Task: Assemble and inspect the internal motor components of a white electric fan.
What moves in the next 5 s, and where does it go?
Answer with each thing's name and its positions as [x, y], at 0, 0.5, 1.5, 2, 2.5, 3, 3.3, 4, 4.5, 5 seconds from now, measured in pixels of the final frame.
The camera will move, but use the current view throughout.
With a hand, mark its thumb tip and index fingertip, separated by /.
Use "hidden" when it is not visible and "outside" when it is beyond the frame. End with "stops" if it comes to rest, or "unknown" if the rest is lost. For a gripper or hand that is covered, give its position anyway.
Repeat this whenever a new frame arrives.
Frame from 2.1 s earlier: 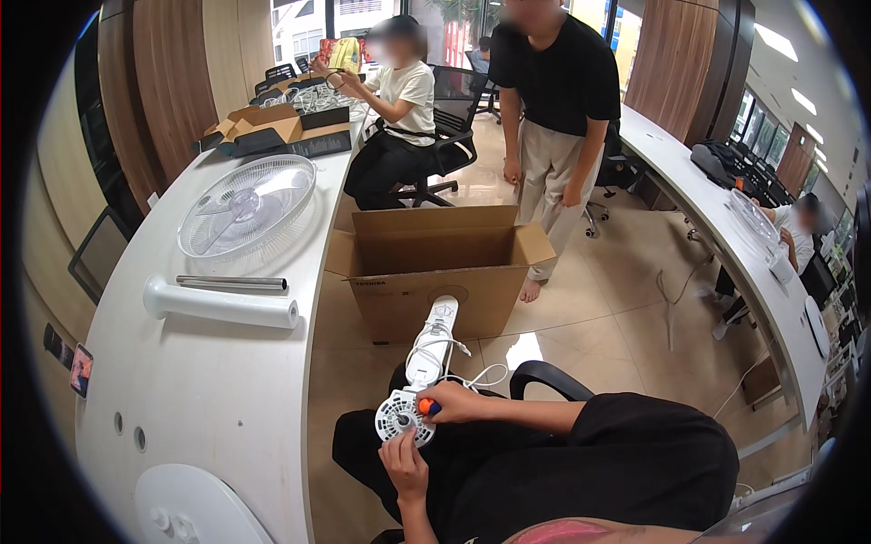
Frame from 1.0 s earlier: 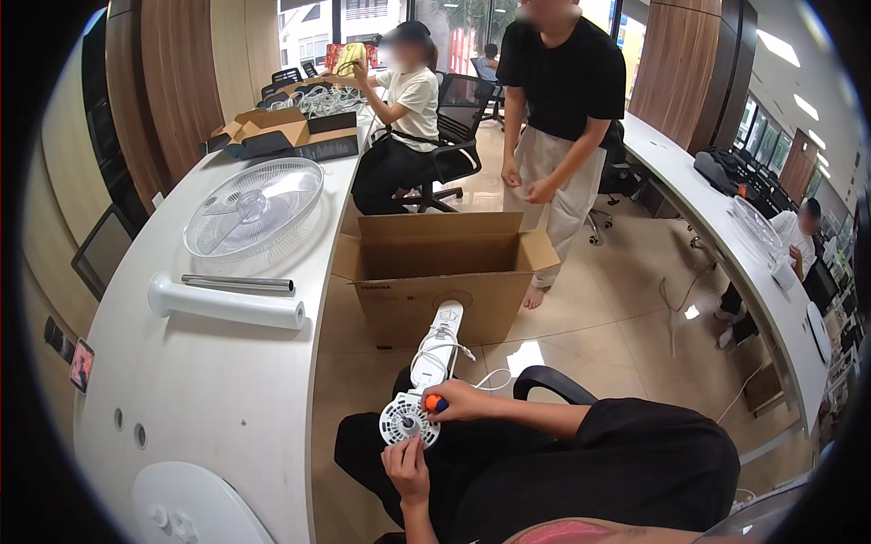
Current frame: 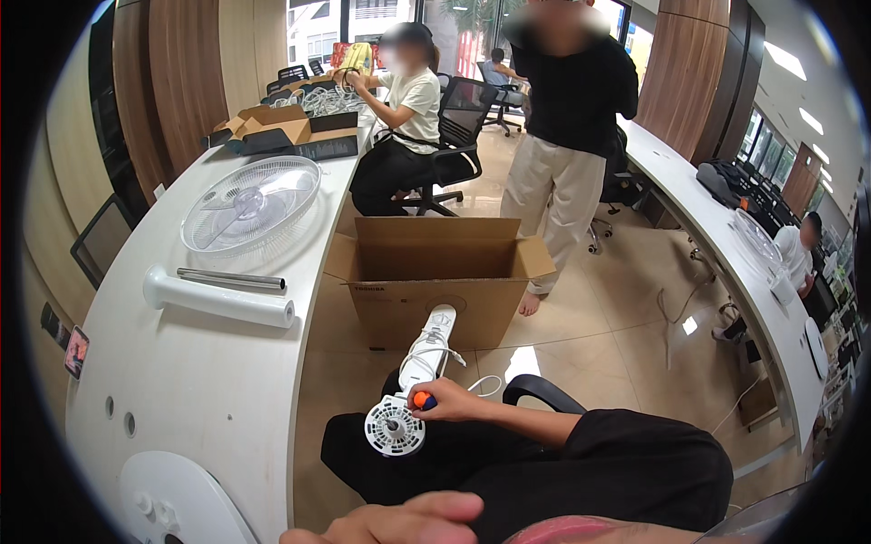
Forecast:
orange and blue screwdriver: [423, 400] [429, 400] [424, 389] [424, 401] [445, 355] [451, 318] [441, 340] [429, 417] [430, 411] [421, 413]
left hand: [312, 529]/[319, 528] [345, 507]/[384, 477] [388, 443]/[385, 443] [402, 443]/[396, 438] [408, 443]/[401, 443] [395, 440]/[392, 437] [400, 446]/[395, 446] [397, 441]/[393, 437] [407, 438]/[406, 433] [408, 441]/[405, 439]
right hand: [413, 416]/[413, 407] [419, 416]/[416, 405] [414, 407]/[413, 395] [415, 418]/[414, 408] [426, 369]/[429, 359] [420, 326]/[424, 317] [412, 349]/[415, 338] [421, 429]/[426, 417] [431, 424]/[425, 410] [414, 430]/[415, 413]

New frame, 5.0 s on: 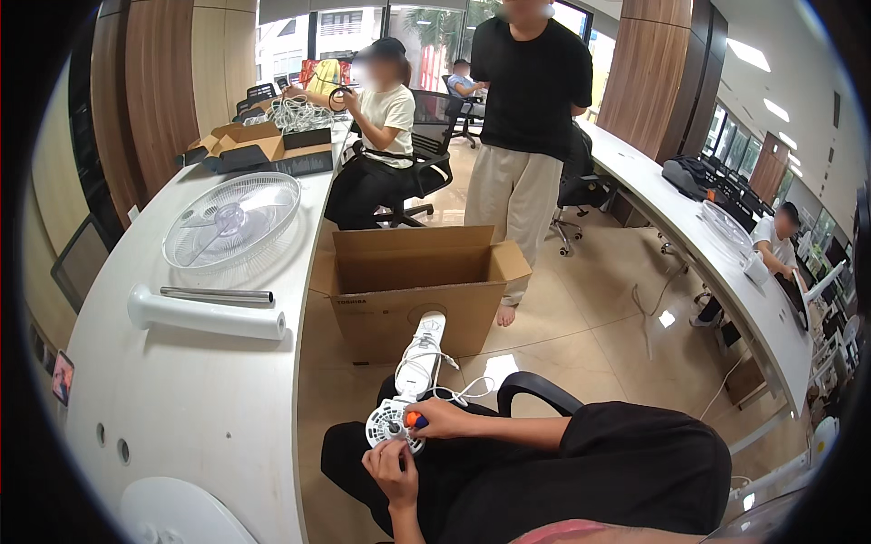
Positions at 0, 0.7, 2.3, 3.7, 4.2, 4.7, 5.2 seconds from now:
orange and blue screwdriver: [415, 420] [420, 423] [423, 434] [421, 428] [421, 429] [423, 428] [430, 409]
right hand: [410, 437]/[408, 421] [416, 438]/[413, 426] [426, 442]/[413, 435] [416, 440]/[413, 433] [418, 442]/[409, 434] [420, 440]/[408, 433] [422, 421]/[409, 413]

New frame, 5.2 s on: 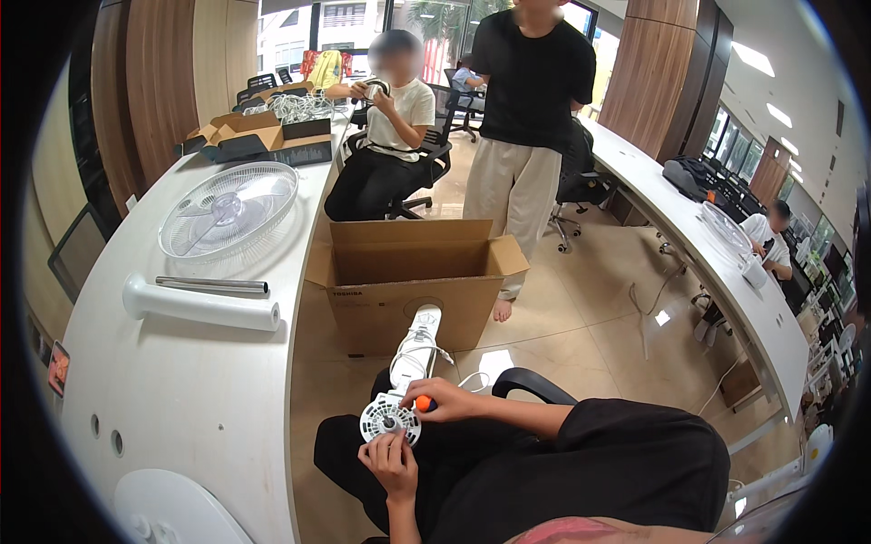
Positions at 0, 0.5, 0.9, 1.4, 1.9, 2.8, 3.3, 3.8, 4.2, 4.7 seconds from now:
orange and blue screwdriver: [425, 403] [454, 360] [437, 383] [423, 395] [407, 393] [392, 408] stops
right hand: [416, 415]/[404, 407] [445, 354]/[446, 358] [426, 374]/[430, 377] [411, 389]/[417, 386] [388, 408]/[392, 384] [389, 413]/[371, 396] [388, 411]/[370, 400] [387, 417]/[372, 401] [392, 416]/[375, 403] [393, 425]/[378, 406]

